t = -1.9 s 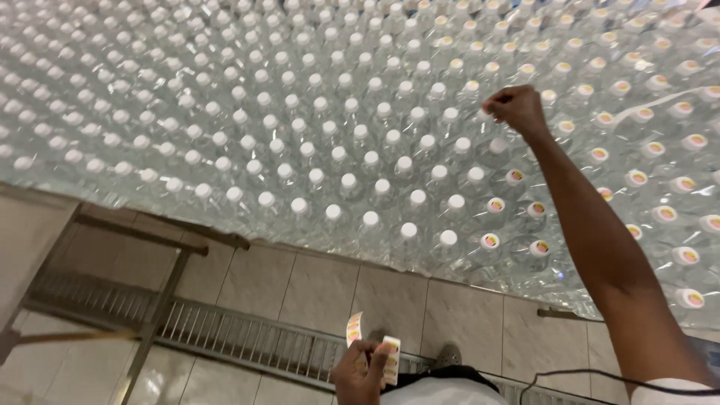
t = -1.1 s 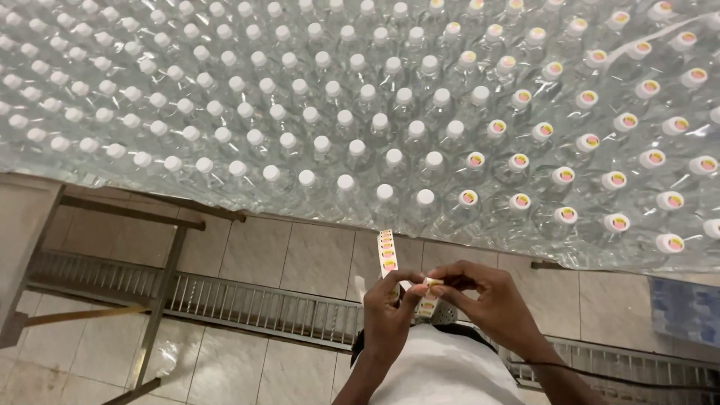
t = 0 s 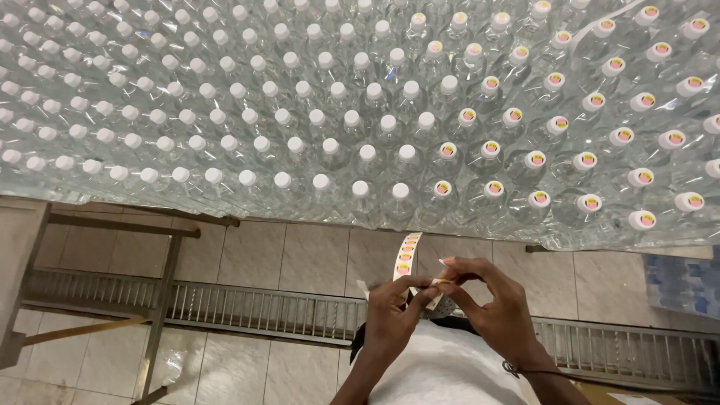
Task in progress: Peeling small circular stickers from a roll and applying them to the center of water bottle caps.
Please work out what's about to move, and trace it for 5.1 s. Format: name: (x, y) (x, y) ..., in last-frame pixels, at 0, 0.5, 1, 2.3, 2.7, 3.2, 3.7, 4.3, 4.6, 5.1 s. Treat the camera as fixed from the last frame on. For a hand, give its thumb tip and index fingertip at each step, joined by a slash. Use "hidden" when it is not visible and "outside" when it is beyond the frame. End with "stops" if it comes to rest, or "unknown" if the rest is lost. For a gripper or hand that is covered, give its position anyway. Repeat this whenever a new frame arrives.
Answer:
strip of round stickers: (405, 275) (405, 277) (407, 276) (404, 274) (383, 281) (352, 292) (348, 289) (337, 289) (335, 285) (325, 277)
round yellow-pink sticker: hidden hidden hidden hidden (458, 189) (403, 190) stops
round yellow-pink sticker: hidden hidden hidden hidden (458, 178) (404, 174) (403, 170) (409, 152) stops
round yellow-pink sticker: hidden hidden hidden (458, 250) (462, 165) (435, 157) (409, 149) (410, 126) (416, 114) (428, 91)
left hand: (436, 289)/(435, 285) (443, 292)/(428, 301) (441, 289)/(440, 287) (440, 292)/(431, 297) (423, 299)/(414, 305) (391, 306)/(385, 312) (385, 302)/(380, 310) (373, 300)/(368, 307) (371, 297)/(365, 305) (359, 293)/(354, 299)
right hand: (443, 287)/(446, 264) (448, 301)/(454, 263) (453, 286)/(459, 255) (448, 294)/(447, 268) (451, 207)/(462, 175) (400, 189)/(398, 167) (395, 183)/(396, 162) (406, 149)/(407, 130) (408, 149)/(399, 134) (423, 115)/(430, 98)

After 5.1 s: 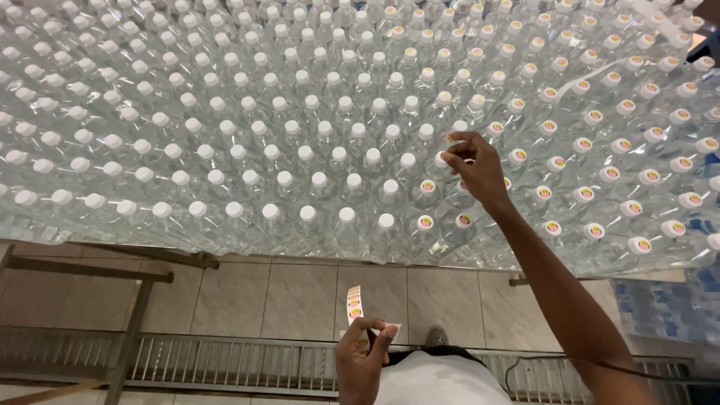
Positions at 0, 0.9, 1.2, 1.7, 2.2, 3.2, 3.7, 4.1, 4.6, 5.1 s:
strip of round stickers: (357, 314) (326, 312) (330, 304) (341, 282) (338, 269) hidden hidden hidden (340, 267) (339, 293)
piece of empty white backing paper: hidden hidden hidden hidden hidden hidden (516, 113) (570, 45) hidden hidden
round yellow-pink sticker: (448, 136) (445, 135) (460, 128) stops
left hand: (394, 329)/(387, 336) (358, 330)/(352, 338) (364, 316)/(359, 328) (377, 292)/(373, 303) (371, 279)/(368, 287) unknown
right hand: (444, 156)/(449, 142) (442, 153)/(444, 140) (461, 129)/(465, 133) (459, 122)/(461, 127) (463, 122)/(465, 130) (405, 200)/(393, 196) (572, 70)/(564, 73) (602, 71)/(595, 54) (401, 251)/(387, 254) (325, 314)/(327, 310)

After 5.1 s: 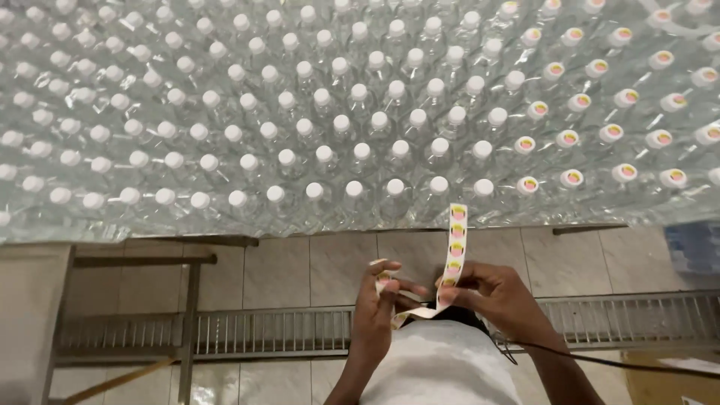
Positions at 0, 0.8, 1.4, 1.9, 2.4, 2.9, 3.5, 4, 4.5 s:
strip of round stickers: (452, 270) (438, 281) (526, 286) (534, 282) (482, 263) (472, 262) (479, 258) (496, 262) (496, 260)
left hand: (395, 280)/(400, 270) (471, 300)/(462, 311) (555, 313)/(549, 326) (556, 304)/(553, 318) (522, 280)/(511, 281) (510, 280)/(503, 281) (525, 278)/(502, 283) (530, 274)/(524, 273) (528, 275)/(519, 281)
right hand: (442, 293)/(438, 288) (495, 302)/(488, 289) (575, 325)/(561, 317) (586, 319)/(580, 317) (539, 293)/(546, 274) (530, 285)/(535, 265) (533, 286)/(540, 252) (551, 277)/(567, 251) (556, 279)/(563, 249)

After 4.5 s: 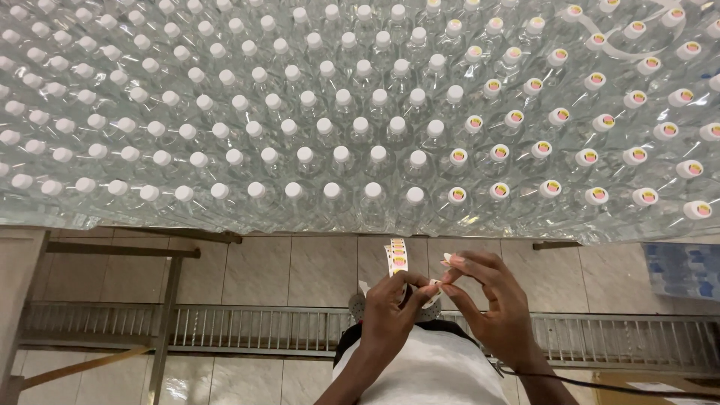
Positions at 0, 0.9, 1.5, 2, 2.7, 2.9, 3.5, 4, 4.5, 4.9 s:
strip of round stickers: (401, 269) (400, 277) (385, 273) (353, 282) (340, 281) stops
round yellow-pink sticker: hidden hidden (433, 282) (414, 194) stops
round yellow-pink sticker: hidden hidden hidden (415, 179) (409, 176) (407, 175) (411, 158) stops
round yellow-pink sticker: hidden hidden hidden hidden hidden hidden hidden (404, 127) (426, 123) (428, 123)
round yellow-pink sticker: hidden (458, 243) (445, 231) hidden hidden hidden (412, 131) (427, 113) (441, 96) (438, 98)
left hand: (433, 285)/(428, 291) (432, 296)/(437, 287) (423, 293)/(417, 299) (392, 295)/(387, 303) (378, 295)/(376, 301) (376, 295)/(374, 302) (373, 295)/(370, 303) stops
right hand: (447, 289)/(452, 261) (442, 296)/(450, 263) (433, 286)/(439, 249) (416, 190)/(421, 160) (414, 191)/(407, 172) (411, 180)/(416, 155) (416, 153)/(424, 132) (417, 152)/(413, 128) (434, 122)/(439, 104) (435, 121)/(438, 102)

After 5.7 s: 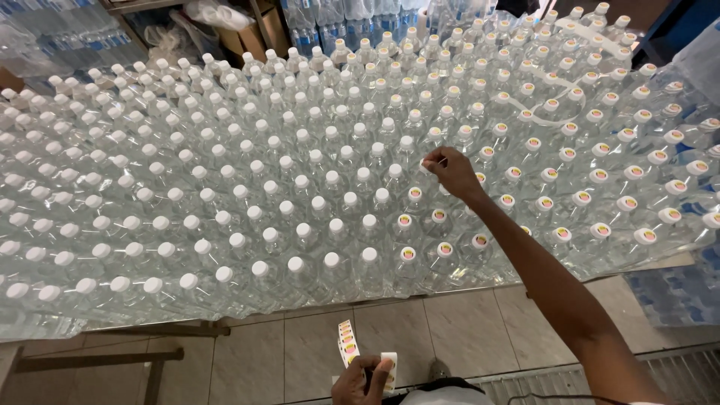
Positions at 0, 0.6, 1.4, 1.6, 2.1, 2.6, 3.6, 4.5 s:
strip of round stickers: (351, 351) (352, 357) (342, 330) (351, 331) (364, 335) (370, 337) (381, 331) (383, 328)
left hand: (388, 358)/(386, 366) (387, 361)/(386, 369) (377, 337)/(377, 346) (389, 335)/(389, 343) (405, 346)/(404, 340) (410, 347)/(405, 358) (421, 342)/(413, 355) (422, 340)/(415, 350)
right hand: (425, 161)/(428, 164) (423, 162)/(425, 162) (404, 285)/(393, 287) (403, 339)/(392, 322) (410, 346)/(404, 338) (421, 349)/(422, 340) (427, 350)/(428, 309) (430, 347)/(429, 310)

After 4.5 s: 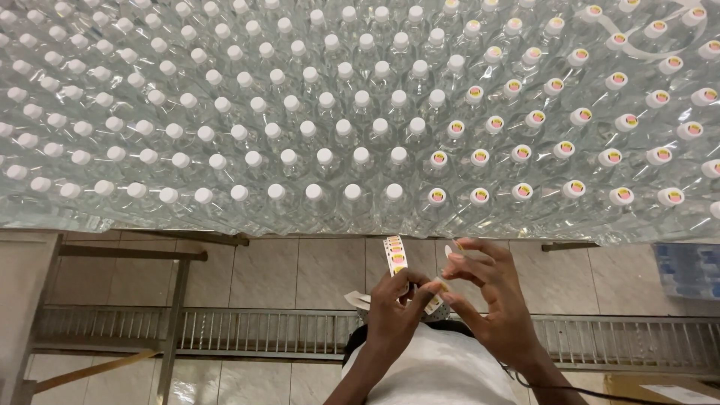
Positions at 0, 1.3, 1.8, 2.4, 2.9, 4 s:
strip of round stickers: (399, 268) (322, 280) (302, 277) (312, 254) (331, 232) (305, 220)
round yellow-pink sticker: hidden (398, 175) (399, 163) (400, 150) stops
left hand: (439, 284)/(428, 292) (355, 293)/(353, 302) (331, 292)/(329, 302) (340, 269)/(336, 283) (360, 241)/(356, 257) (324, 241)/(318, 251)
right hand: (447, 293)/(453, 257) (390, 184)/(397, 158) (391, 184)/(384, 166) (399, 144)/(407, 127) (401, 148)/(409, 129) (395, 143)/(402, 117)

